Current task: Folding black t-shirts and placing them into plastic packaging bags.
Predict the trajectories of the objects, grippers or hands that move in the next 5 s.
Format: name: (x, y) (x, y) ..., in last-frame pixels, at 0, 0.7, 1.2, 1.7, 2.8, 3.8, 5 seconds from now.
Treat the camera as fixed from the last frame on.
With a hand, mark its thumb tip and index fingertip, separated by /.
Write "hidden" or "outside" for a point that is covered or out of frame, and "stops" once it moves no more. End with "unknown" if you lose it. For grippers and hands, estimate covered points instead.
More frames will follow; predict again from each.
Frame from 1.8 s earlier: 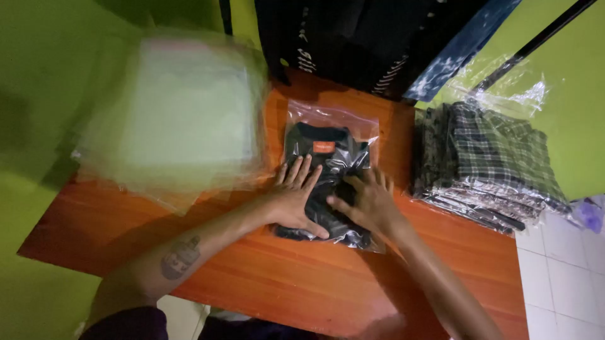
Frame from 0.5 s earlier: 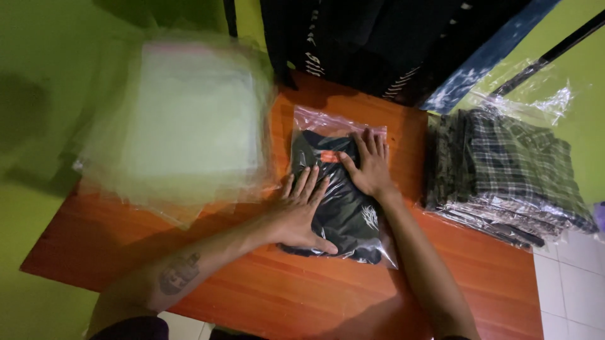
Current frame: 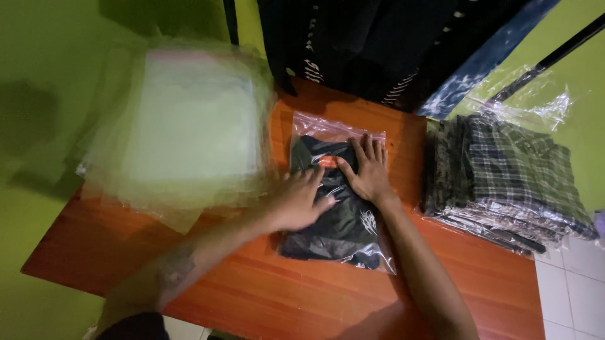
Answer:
left hand: (335, 203)/(321, 165) (298, 116)/(297, 114) (297, 114)/(293, 109) (293, 113)/(287, 96) (300, 116)/(297, 112) (307, 116)/(297, 118) (308, 113)/(304, 113)
right hand: (340, 160)/(354, 135) (354, 151)/(357, 137) (378, 129)/(383, 131) (386, 131)/(385, 125) (386, 137)/(387, 124) (371, 131)/(369, 137) (381, 126)/(376, 122)

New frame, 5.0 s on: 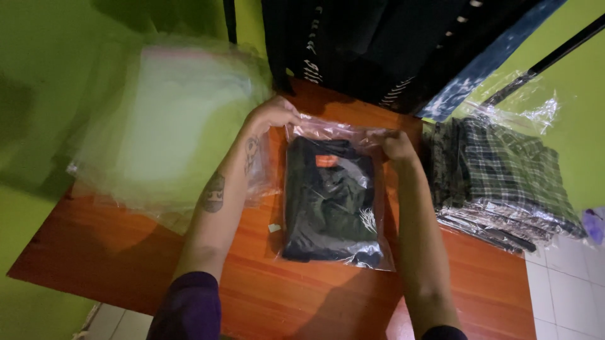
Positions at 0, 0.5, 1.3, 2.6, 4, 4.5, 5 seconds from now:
left hand: (303, 123)/(300, 123) (306, 125)/(304, 122) (306, 126)/(303, 125) (314, 134)/(314, 130) (298, 118)/(299, 109) (295, 124)/(297, 116) (311, 173)/(316, 148)
right hand: (373, 135)/(368, 131) (367, 132)/(365, 135) (368, 133)/(363, 133) (355, 147)/(356, 136) (356, 151)/(354, 138) (300, 250)/(293, 207) (309, 231)/(296, 206)

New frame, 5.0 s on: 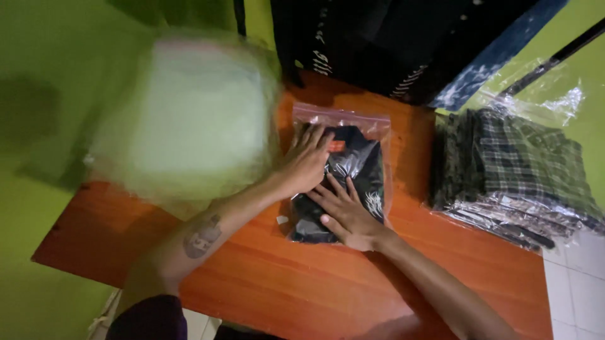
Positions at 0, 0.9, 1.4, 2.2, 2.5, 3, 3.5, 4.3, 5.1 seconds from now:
black t-shirt in clear zip bag: (339, 178) (340, 177) (338, 176) (340, 176) (344, 178) (342, 178) (342, 180) (340, 181) (333, 188)
left hand: (324, 157)/(328, 130) (331, 176)/(329, 150) (337, 197)/(322, 159) (330, 160)/(324, 138) (330, 151)/(328, 124) (325, 133)/(329, 112) (331, 134)/(330, 112) (324, 115)/(322, 109) (319, 113)/(320, 93)
right hand: (320, 218)/(308, 192) (333, 197)/(357, 159) (341, 186)/(355, 152) (350, 162)/(361, 136) (366, 146)/(366, 139) (363, 135)/(363, 117) (362, 136)/(357, 116) (360, 118)/(357, 109) (351, 120)/(350, 119)

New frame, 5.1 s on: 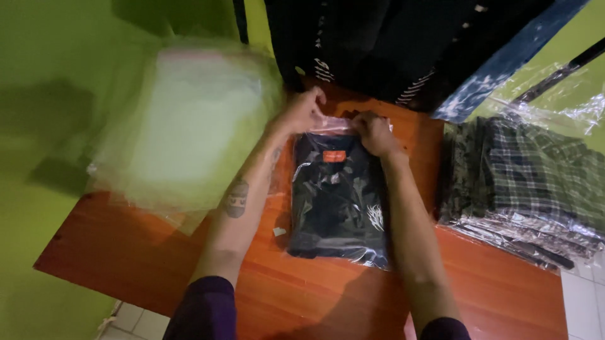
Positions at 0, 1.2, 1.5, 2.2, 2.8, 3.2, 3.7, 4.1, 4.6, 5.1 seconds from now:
black t-shirt in clear zip bag: (338, 193) (338, 197) (337, 196) (345, 189) (349, 186) stops
left hand: (322, 119)/(322, 99) (337, 129)/(338, 128) (340, 127)/(336, 125) (319, 132)/(324, 121) (303, 130)/(320, 117) (302, 131)/(308, 126) (304, 131)/(312, 125) (303, 132)/(309, 125) (308, 121)/(301, 112) (308, 121)/(305, 112)
right hand: (354, 124)/(354, 124) (349, 135)/(347, 126) (353, 134)/(354, 114) (341, 140)/(338, 121) (327, 133)/(325, 118) (356, 133)/(354, 117) (383, 136)/(383, 121) (393, 136)/(394, 122) stops

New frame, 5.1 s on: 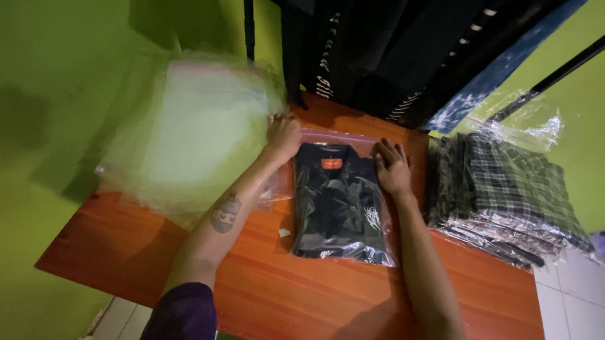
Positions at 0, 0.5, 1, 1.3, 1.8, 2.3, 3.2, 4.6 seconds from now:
black t-shirt in clear zip bag: (339, 198) (342, 198) (348, 195) (365, 190) (391, 175) stops
plaid shirt in clear bag: (522, 181) (522, 181) (522, 181) (522, 181) (522, 181) (501, 181) (504, 182) (503, 161)
left hand: (298, 133)/(295, 125) (303, 136)/(296, 124) (325, 157)/(303, 126) (346, 151)/(332, 120) (474, 140)/(464, 119) (457, 119)/(464, 111) (470, 124)/(479, 128) (498, 146)/(487, 128)
right hand: (376, 155)/(379, 141) (377, 156)/(382, 139) (378, 173)/(389, 175) (490, 185)/(484, 165) (564, 159)/(572, 154) (549, 158)/(546, 149) (599, 160)/(569, 161) (509, 140)/(541, 137)

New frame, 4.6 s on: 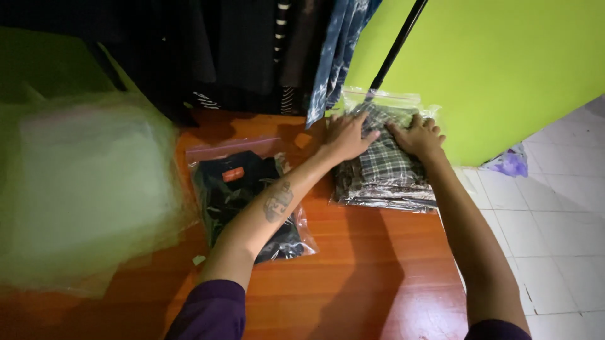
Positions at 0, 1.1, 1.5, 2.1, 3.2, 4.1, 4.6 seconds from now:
black t-shirt in clear zip bag: (248, 203) (248, 203) (236, 213) (240, 210) (383, 163) (397, 144) (386, 146)
left hand: (379, 133)/(367, 117) (349, 152)/(341, 129) (214, 184)/(193, 167) (230, 212)/(204, 179) (360, 161)/(359, 161) (376, 116)/(374, 123) (385, 145)/(345, 118)
right hand: (388, 125)/(417, 112) (412, 122)/(449, 123) (292, 165)/(292, 162) (282, 205)/(293, 208) (456, 170)/(447, 155) (426, 124)/(421, 128) (421, 139)/(429, 140)

